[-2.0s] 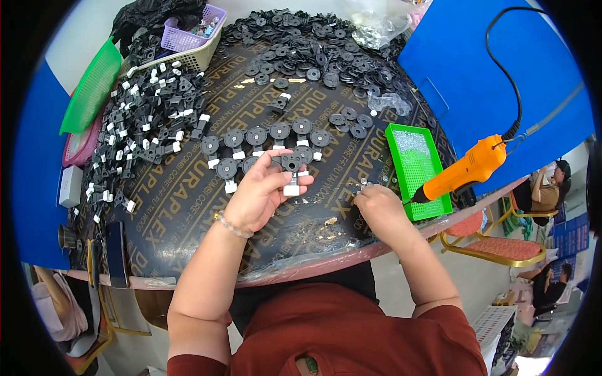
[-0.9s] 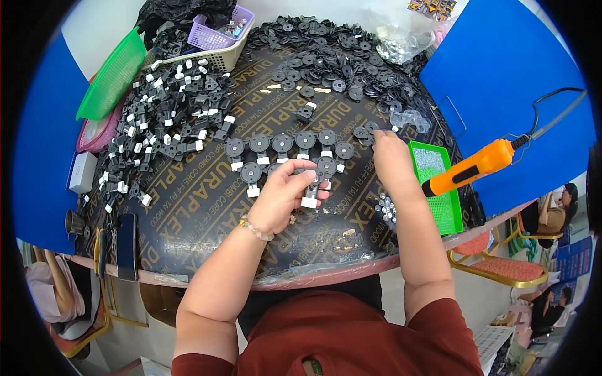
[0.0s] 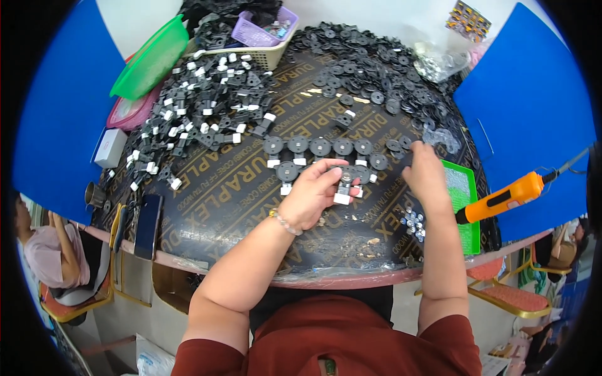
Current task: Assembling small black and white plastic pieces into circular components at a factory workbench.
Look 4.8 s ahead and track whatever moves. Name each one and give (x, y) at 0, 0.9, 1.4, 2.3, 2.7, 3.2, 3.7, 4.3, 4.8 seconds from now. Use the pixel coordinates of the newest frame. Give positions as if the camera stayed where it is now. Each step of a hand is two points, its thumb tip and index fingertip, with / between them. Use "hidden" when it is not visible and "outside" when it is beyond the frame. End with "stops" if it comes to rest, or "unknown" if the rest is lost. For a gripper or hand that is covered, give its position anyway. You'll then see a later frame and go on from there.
black bracket with white tip: (344, 186) (338, 173) (341, 175) (344, 178) (339, 173) (336, 174) (337, 175) (341, 183) (343, 186)
black plastic disc: (408, 160) (353, 172) (370, 166) (216, 207) (168, 220) stops
black plastic disc: (393, 145) (393, 145) (393, 145) (393, 145) (392, 137) (391, 127) (363, 152) (347, 166) (345, 172)
small metal bushing: (346, 178) (332, 164) (335, 165) (340, 163) (342, 162) (336, 164) (334, 166) hidden hidden
left hand: (339, 169)/(348, 164) (321, 159)/(330, 154) (323, 159)/(333, 153) (341, 161)/(348, 157) (329, 156)/(337, 150) (326, 159)/(336, 153) (323, 159)/(337, 153) (327, 163)/(341, 155) (332, 169)/(343, 158)
right hand: (410, 167)/(414, 151) (353, 190)/(357, 176) (382, 166)/(372, 156) (201, 239)/(193, 228) (395, 131)/(393, 123) (399, 129)/(398, 132) (371, 160)/(369, 154) (342, 185)/(347, 157) (350, 190)/(347, 163)

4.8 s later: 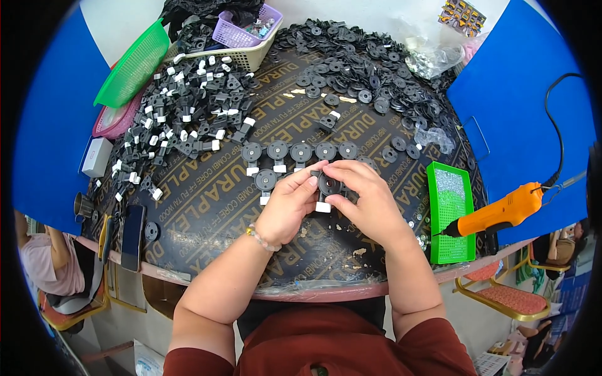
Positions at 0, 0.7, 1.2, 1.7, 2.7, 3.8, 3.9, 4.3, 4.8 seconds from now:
black bracket with white tip: (323, 197) (269, 134) stops
black bracket with white tip: (329, 121) (329, 121) (327, 120) (320, 179) (339, 208) (318, 202) (316, 200) (320, 194) (321, 190)
black plastic disc: (325, 182) (269, 123) stops
black plastic disc: (389, 154) (389, 154) (389, 154) (389, 154) (389, 154) hidden hidden (390, 154) (386, 173)
left hand: (314, 177)/(327, 164) (324, 179)/(335, 188) (329, 183)/(337, 187) (325, 189)/(320, 151) (337, 197)/(346, 185) (326, 187)/(333, 181) (323, 185)/(330, 179) (315, 177)/(328, 173) (310, 173)/(324, 167)
right hand: (333, 200)/(329, 171) (276, 132)/(270, 111) (327, 129)/(331, 118) (347, 176)/(342, 172) (402, 210)/(400, 201) (390, 154)/(384, 151) (389, 155)/(384, 150) (392, 162)/(390, 151) (385, 184)/(389, 163)

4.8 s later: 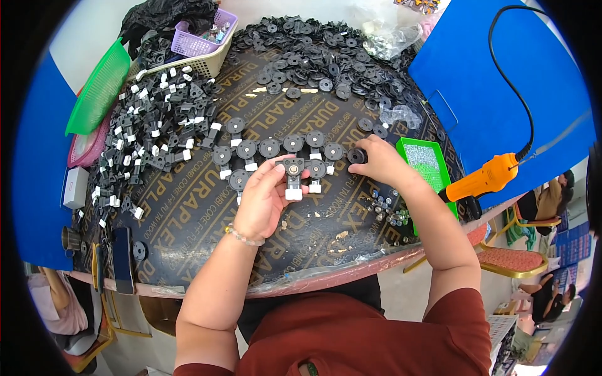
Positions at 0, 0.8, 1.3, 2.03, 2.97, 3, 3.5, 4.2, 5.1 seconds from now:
black bracket with white tip: (293, 180) (303, 188) (273, 184) (269, 130) stops
black bracket with white tip: (211, 135) (211, 135) (211, 135) (211, 135) (240, 155) (250, 157) (270, 173) (291, 182) (295, 192)
black plastic disc: (357, 156) (305, 172) (272, 170) (268, 119) stops
left hand: (280, 166)/(293, 158) (288, 168)/(302, 158) (268, 166)/(273, 151) (196, 155)/(199, 141) (236, 152)/(230, 131) (240, 151)/(236, 133) (273, 167)/(271, 147) (293, 181)/(291, 155) (298, 182)/(301, 170)
right hand: (357, 166)/(359, 146) (315, 188)/(296, 160) (287, 177)/(278, 152) (265, 128)/(260, 111) (260, 170)/(242, 145) (275, 167)/(258, 144) (375, 208)/(373, 208) (372, 201)/(373, 201) (360, 147)/(357, 136)

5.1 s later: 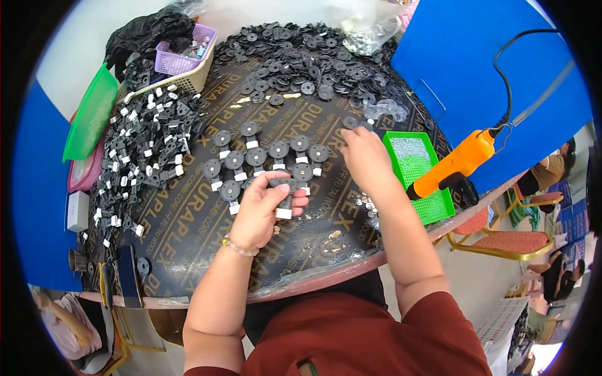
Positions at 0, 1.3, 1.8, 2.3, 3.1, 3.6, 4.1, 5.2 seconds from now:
black bracket with white tip: (284, 197) (273, 179) (275, 181) (287, 190) (293, 197) (260, 184) (279, 127) hidden
black plastic disc: (350, 122) (293, 168) (293, 169) (301, 170) (293, 180) (256, 174) (280, 115) (270, 126)
small metal bushing: hidden (269, 170) (270, 172) (286, 180) hidden hidden hidden hidden
left hand: (284, 188)/(287, 176) (259, 174)/(263, 158) (261, 176)/(266, 160) (273, 180)/(280, 167) (278, 182)/(287, 168) (270, 181)/(254, 158) (223, 172)/(235, 157) (231, 183)/(251, 178)
right hand: (344, 146)/(340, 135) (298, 176)/(289, 162) (298, 187)/(299, 177) (296, 185)/(299, 156) (296, 198)/(287, 148) (279, 203)/(259, 173) (281, 125)/(276, 103) (190, 154)/(183, 141)

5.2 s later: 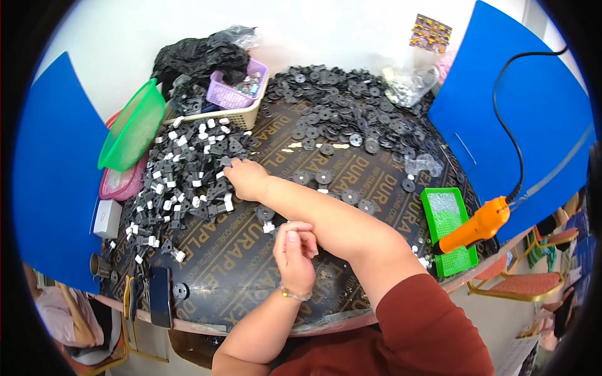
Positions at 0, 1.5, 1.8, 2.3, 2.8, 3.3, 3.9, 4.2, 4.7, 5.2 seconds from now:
black bracket with white tip: (229, 165) (331, 241) (336, 244) (339, 245) (328, 247) (327, 243) (331, 238) (332, 240) (336, 244) (353, 174)
black plastic disc: (408, 185) (408, 185) (408, 185) (408, 185) (401, 191) (394, 196) (355, 201) (336, 227) (337, 231) (357, 162)
left hand: (291, 230)/(308, 227) (333, 238)/(332, 220) (337, 242)/(334, 223) (340, 245)/(340, 224) (332, 235)/(334, 227) (328, 232)/(331, 223) (322, 228)/(327, 218) (321, 226)/(327, 216) (322, 230)/(331, 217) (322, 228)/(319, 206)
right hand: (239, 189)/(232, 175) (402, 243)/(401, 242) (400, 240)/(399, 240) (351, 242)/(352, 239) (401, 188)/(401, 184) (404, 194)/(399, 187) (355, 213)/(353, 190) (331, 240)/(335, 215) (335, 247)/(333, 219) (349, 170)/(354, 150)

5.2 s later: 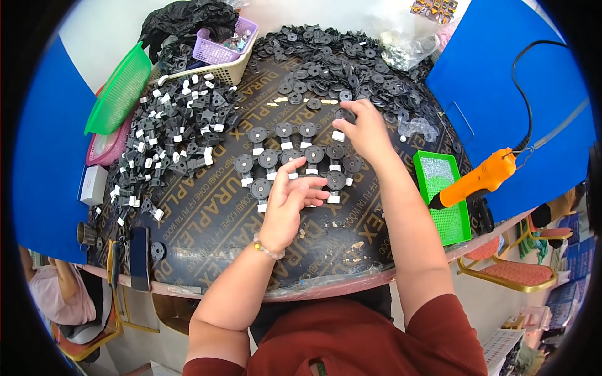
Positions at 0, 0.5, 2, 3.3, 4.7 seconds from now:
black bracket with white tip: (340, 129) (331, 139) stops
black bracket with white tip: hidden hidden (308, 186) (307, 195) (278, 175)
black plastic disc: (345, 117) (332, 129) stops
left hand: (303, 182)/(302, 160) (284, 170)/(290, 156) (312, 192)/(306, 163) (309, 182)/(311, 172) (259, 167)/(267, 155)
right hand: (336, 125)/(343, 104) (332, 130)/(338, 107) (388, 203)/(387, 197) (382, 121)/(386, 109) (248, 114)/(242, 108)

